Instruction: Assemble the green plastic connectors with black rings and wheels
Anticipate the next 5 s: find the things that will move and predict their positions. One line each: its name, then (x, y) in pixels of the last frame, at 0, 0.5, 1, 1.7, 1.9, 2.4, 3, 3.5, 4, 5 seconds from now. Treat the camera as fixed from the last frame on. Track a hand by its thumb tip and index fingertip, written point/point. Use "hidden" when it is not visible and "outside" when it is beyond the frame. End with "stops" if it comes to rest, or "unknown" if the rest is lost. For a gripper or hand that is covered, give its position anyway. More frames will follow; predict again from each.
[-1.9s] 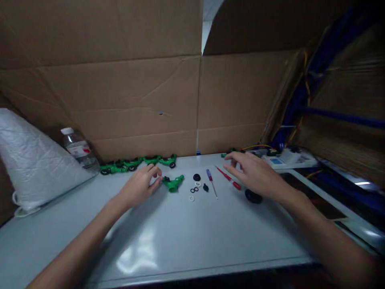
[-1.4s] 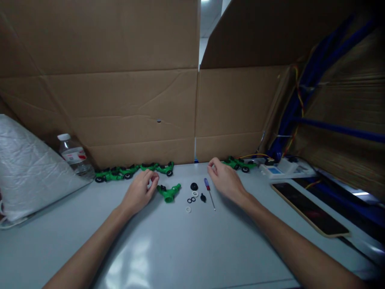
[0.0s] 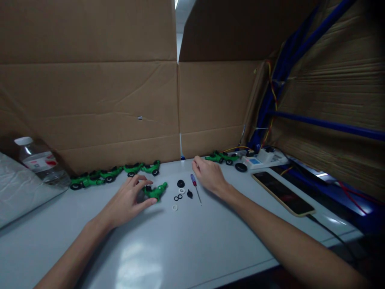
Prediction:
small black valve knob: (189, 194) (189, 194) (189, 194) (189, 194) (189, 194) hidden hidden (173, 190) (174, 185) (177, 182)
left hand: (154, 201)/(154, 185) (156, 204)/(154, 192) (150, 195)/(151, 191) (156, 204)/(151, 194) (155, 203)/(150, 190) (153, 202)/(148, 189) (157, 207)/(153, 195) (158, 203)/(146, 192) (169, 204)/(155, 182) (157, 187)/(162, 189)
right hand: (194, 163)/(195, 167) (192, 171)/(192, 175) (190, 181)/(190, 178) (187, 181)/(188, 182) (187, 179)/(187, 181) (183, 190)/(184, 192) (186, 197)/(189, 198) (171, 191)/(170, 192) (174, 186)/(171, 185) (176, 183)/(176, 182)

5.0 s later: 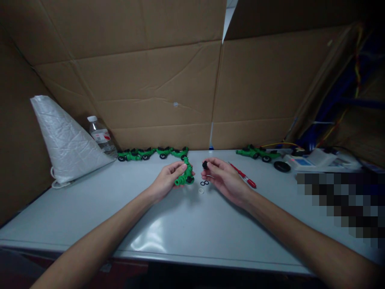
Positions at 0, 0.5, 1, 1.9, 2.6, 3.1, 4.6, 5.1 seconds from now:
green plastic connector: (185, 174) (185, 173) (184, 175) (191, 179) (193, 180) (192, 180) (189, 179) (193, 181)
small black valve knob: (205, 165) (203, 168) (201, 169) (198, 174) (199, 175) (198, 175) (196, 174) hidden
left hand: (188, 165)/(191, 169) (187, 165)/(192, 168) (188, 168)/(191, 174) (194, 173)/(194, 174) (196, 174)/(193, 177) (196, 174)/(196, 184) (192, 171)/(197, 172) (200, 183)/(202, 179)
right hand: (207, 165)/(206, 164) (204, 166)/(204, 166) (201, 169)/(203, 168) (199, 173)/(199, 173) (198, 174)/(204, 179) (197, 175)/(203, 179) (198, 173)/(201, 184) (196, 176)/(201, 184)

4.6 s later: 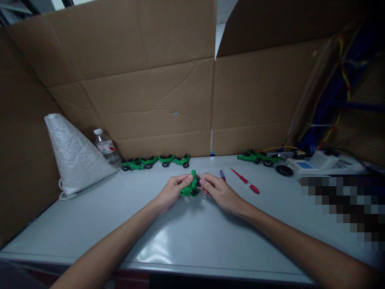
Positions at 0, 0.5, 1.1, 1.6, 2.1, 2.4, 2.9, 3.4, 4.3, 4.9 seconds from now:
left hand: (194, 178)/(199, 178) (202, 190)/(204, 186) (202, 193)/(195, 179) (201, 193)/(195, 182) (202, 194)/(194, 189) (199, 190)/(193, 181) (197, 190)/(195, 179) (198, 188)/(195, 181) (192, 185)/(193, 184) (194, 187)/(194, 186)
right hand: (199, 180)/(204, 191) (197, 183)/(204, 191) (198, 183)/(199, 183) (198, 182)/(202, 184) (197, 184)/(206, 185) (198, 184)/(197, 178) (200, 187)/(195, 177) (200, 177)/(200, 179) (211, 188)/(211, 188) (213, 180)/(214, 183)

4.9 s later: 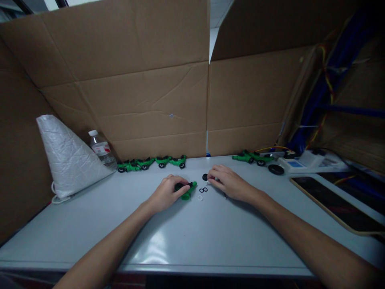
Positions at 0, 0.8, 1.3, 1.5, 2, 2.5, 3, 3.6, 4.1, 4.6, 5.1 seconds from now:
left hand: (190, 188)/(190, 187) (188, 184)/(190, 183) (193, 203)/(190, 186) (191, 200)/(191, 186) (192, 200)/(190, 187) (191, 200)/(190, 187) (190, 198)/(193, 189) (197, 205)/(195, 193) stops
right hand: (209, 180)/(210, 183) (208, 184)/(208, 185) (207, 184)/(208, 186) (211, 183)/(209, 188) (211, 184)/(212, 187) (209, 185)/(210, 188) (206, 180)/(207, 185) (196, 190)/(195, 193) stops

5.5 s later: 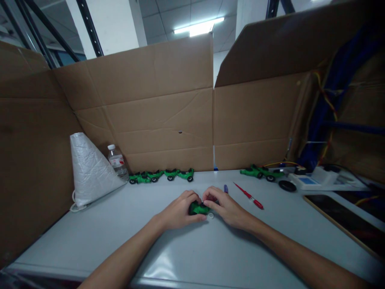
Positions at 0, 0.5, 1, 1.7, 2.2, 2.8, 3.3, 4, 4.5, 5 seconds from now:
blue-handled screwdriver: (226, 189) (226, 189) (226, 189) (226, 189) (226, 189) (227, 187) (210, 182) (210, 183) (202, 178) (208, 180)
left hand: (207, 222)/(202, 208) (206, 221)/(202, 207) (205, 212)/(202, 205) (205, 215)/(201, 198) (203, 206)/(201, 205) (203, 205)/(202, 204) (208, 209)/(207, 209) stops
right hand: (204, 202)/(205, 204) (204, 201)/(204, 203) (202, 204)/(202, 206) (205, 198)/(201, 200) (222, 187)/(225, 187) (226, 189)/(222, 185) (212, 186)/(210, 176) (207, 186)/(209, 179) (195, 181)/(195, 176) (205, 176)/(205, 174)

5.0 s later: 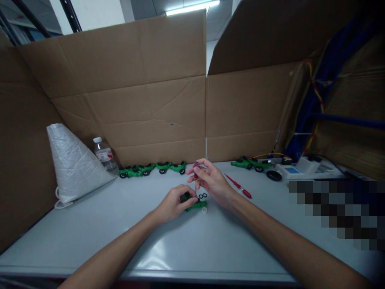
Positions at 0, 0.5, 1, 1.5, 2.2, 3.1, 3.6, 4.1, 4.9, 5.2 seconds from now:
blue-handled screwdriver: (196, 173) (199, 173) (200, 174) (196, 174) (188, 183) (180, 185) (189, 178) (198, 179) stops
right hand: (195, 168)/(196, 167) (195, 169)/(198, 169) (197, 169)/(198, 171) (199, 166)/(193, 169) (198, 173)/(194, 173) (197, 172)/(191, 173) (193, 174)/(193, 171) (199, 167)/(194, 169) (196, 171)/(194, 170) (194, 173)/(198, 174)

